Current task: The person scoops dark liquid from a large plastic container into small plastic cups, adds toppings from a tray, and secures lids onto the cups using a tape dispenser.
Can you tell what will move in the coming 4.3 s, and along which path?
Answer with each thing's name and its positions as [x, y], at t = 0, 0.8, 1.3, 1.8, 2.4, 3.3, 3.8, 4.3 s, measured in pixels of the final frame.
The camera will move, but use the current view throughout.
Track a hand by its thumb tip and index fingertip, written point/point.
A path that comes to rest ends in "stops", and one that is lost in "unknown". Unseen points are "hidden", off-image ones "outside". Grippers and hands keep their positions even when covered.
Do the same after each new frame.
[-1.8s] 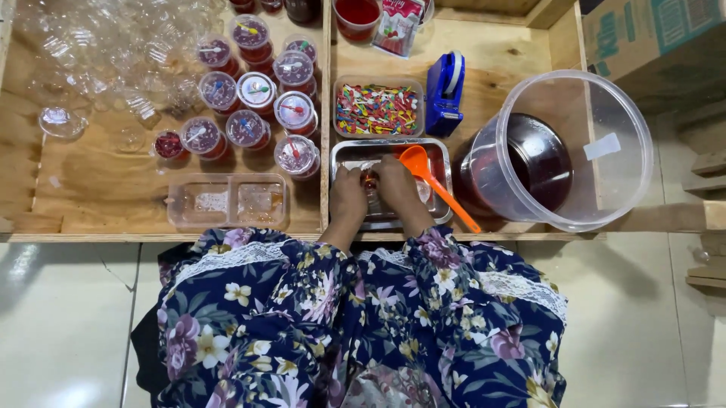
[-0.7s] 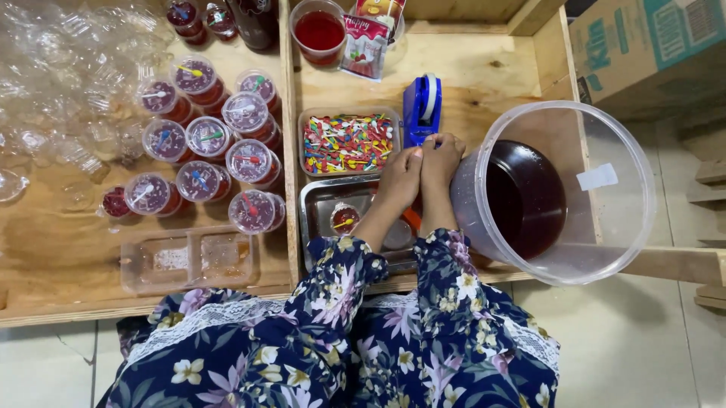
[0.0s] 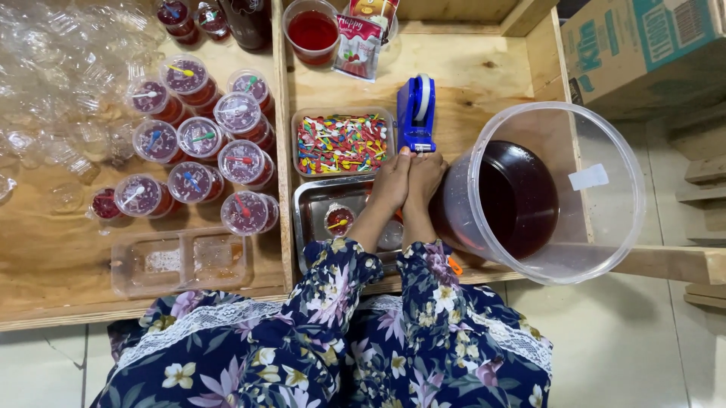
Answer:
piece of clear tape: hidden [368, 169] [332, 208] [334, 217] [334, 182] [335, 188] stops
left hand: [408, 147]/[418, 155] [363, 164]/[369, 163] [333, 210]/[330, 209] [334, 217]/[333, 215] [332, 195]/[329, 185] [338, 194]/[340, 190] [335, 194]/[336, 200] [334, 195]/[334, 206]
right hand: [420, 158]/[424, 160] [373, 162]/[373, 160] [335, 206]/[336, 205] [334, 220]/[340, 231] [344, 181]/[337, 174] [338, 185]/[336, 184] stops

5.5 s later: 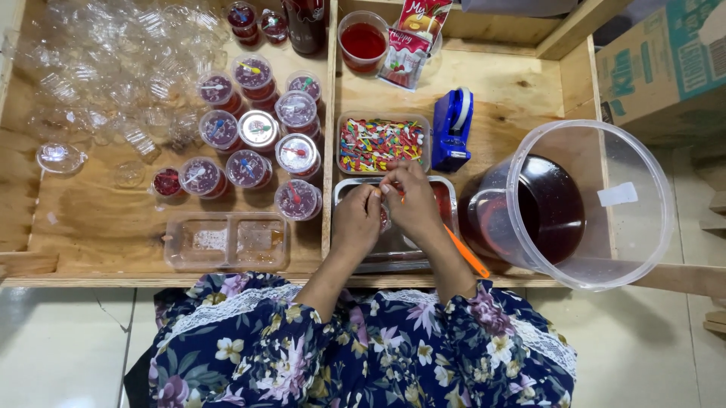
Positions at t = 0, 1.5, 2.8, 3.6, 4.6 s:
piece of clear tape: [380, 189] [384, 184] [372, 206] hidden hidden
left hand: [376, 191]/[379, 201] [376, 193]/[376, 193] [362, 212]/[364, 209] [368, 227]/[363, 219] [367, 220]/[365, 211]
right hand: [385, 186]/[383, 185] [398, 175]/[394, 167] [377, 208]/[376, 206] [369, 218]/[371, 215] [373, 226]/[375, 202]

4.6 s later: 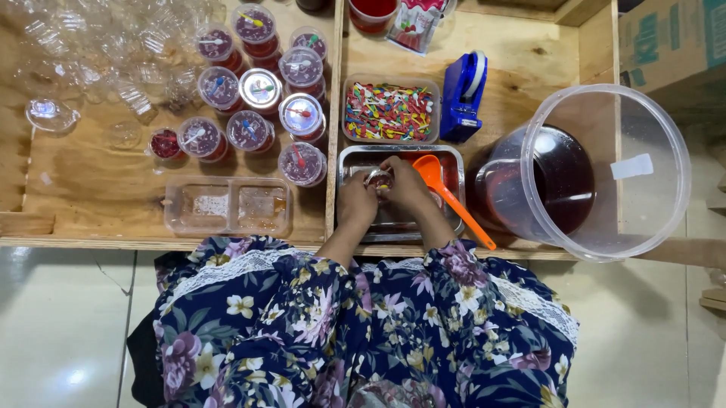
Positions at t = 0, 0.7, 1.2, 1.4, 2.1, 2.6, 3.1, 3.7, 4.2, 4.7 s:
small lidded cup of red liquid with yellow spoon: [380, 182] [376, 187] [382, 189] [379, 192] [344, 181] [172, 131] [160, 123] [152, 131] stops
clear plastic cup with hinged lid: hidden hidden hidden hidden hidden hidden [166, 69] [166, 69] [129, 95] [125, 99]
left hand: [371, 187]/[369, 177] [373, 190]/[372, 182] [383, 188]/[380, 173] [381, 197]/[380, 178] [340, 180]/[328, 161] [166, 143]/[160, 116] [163, 138]/[156, 123] [122, 126]/[132, 125] [81, 84]/[120, 93] [74, 91]/[109, 94]
right hand: [378, 192]/[380, 168] [382, 182]/[385, 176] [387, 177]/[389, 174] [387, 180]/[387, 178] [356, 163]/[354, 157] [193, 111]/[192, 101] [167, 108]/[163, 98] [157, 96]/[155, 91] [148, 105]/[135, 90] [146, 101]/[126, 82]

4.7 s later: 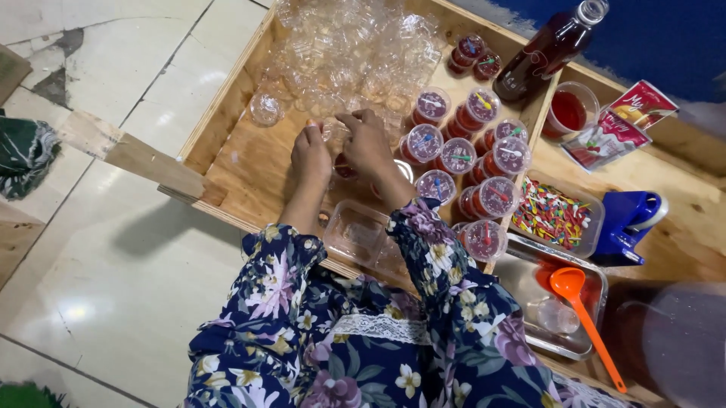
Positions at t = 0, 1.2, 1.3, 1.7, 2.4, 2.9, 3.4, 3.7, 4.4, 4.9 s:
clear plastic cup with hinged lid: [332, 133] [461, 170] [506, 195] [527, 273] [516, 276] [516, 279] [535, 293] [536, 292] [536, 285] [535, 281]
orange plastic ladle: [589, 325] [589, 325] [589, 325] [577, 310] [569, 307] [608, 301] outside outside [716, 330] [709, 338]
left hand: [312, 120]/[324, 125] [473, 176]/[449, 146] [486, 185]/[494, 173] [524, 256]/[526, 253] [518, 261]/[525, 259] [526, 263]/[527, 269] [543, 265]/[551, 290] [543, 262]/[553, 292] [546, 260]/[552, 275] [543, 257]/[551, 269]
right hand: [347, 140]/[338, 119] [475, 201]/[487, 178] [508, 233]/[524, 212] [566, 316]/[572, 301] [578, 336]/[578, 330] [632, 345]/[621, 312] outside outside outside/[719, 326] outside/[713, 334]

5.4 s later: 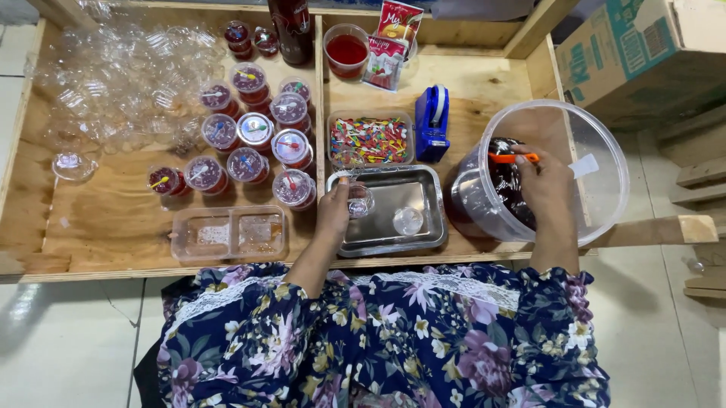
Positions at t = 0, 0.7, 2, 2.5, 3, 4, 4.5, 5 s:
orange plastic ladle: [505, 159] [512, 185] [524, 191] [501, 171] [528, 160] [502, 185] [512, 187] [519, 191]
right hand: [518, 161]/[514, 150] [517, 175]/[518, 177] [525, 177]/[531, 182] [515, 162]/[504, 161] [527, 165]/[527, 158] [507, 172]/[500, 178] [525, 171]/[525, 173] [523, 174]/[526, 180]

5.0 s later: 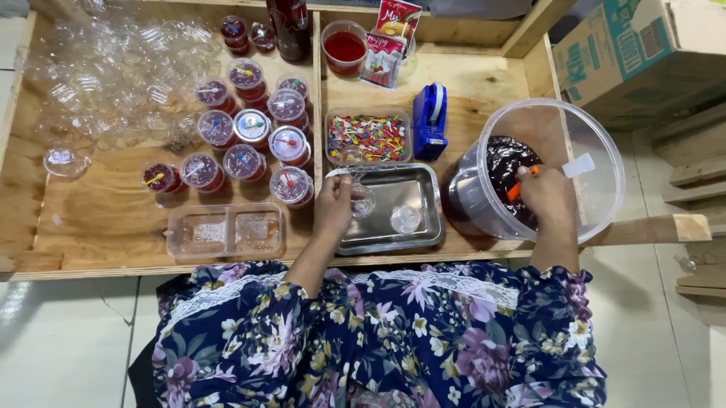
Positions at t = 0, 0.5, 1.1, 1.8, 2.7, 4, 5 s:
clear plastic cup with hinged lid: [361, 202] [364, 201] [366, 201] [360, 189] [358, 178] stops
orange plastic ladle: [515, 189] [508, 175] [552, 157] [545, 158] [559, 146] [540, 139] [575, 163]
left hand: [350, 180]/[355, 185] [353, 184]/[354, 185] [353, 187]/[354, 186] [345, 181]/[342, 181] [345, 180]/[353, 154] [373, 193]/[348, 153] [372, 194]/[353, 157]
right hand: [520, 172]/[522, 178] [530, 155]/[516, 162] [612, 148]/[583, 153] [575, 149]/[565, 149] [649, 156]/[609, 155] [628, 154]/[592, 149] [646, 159]/[615, 161]

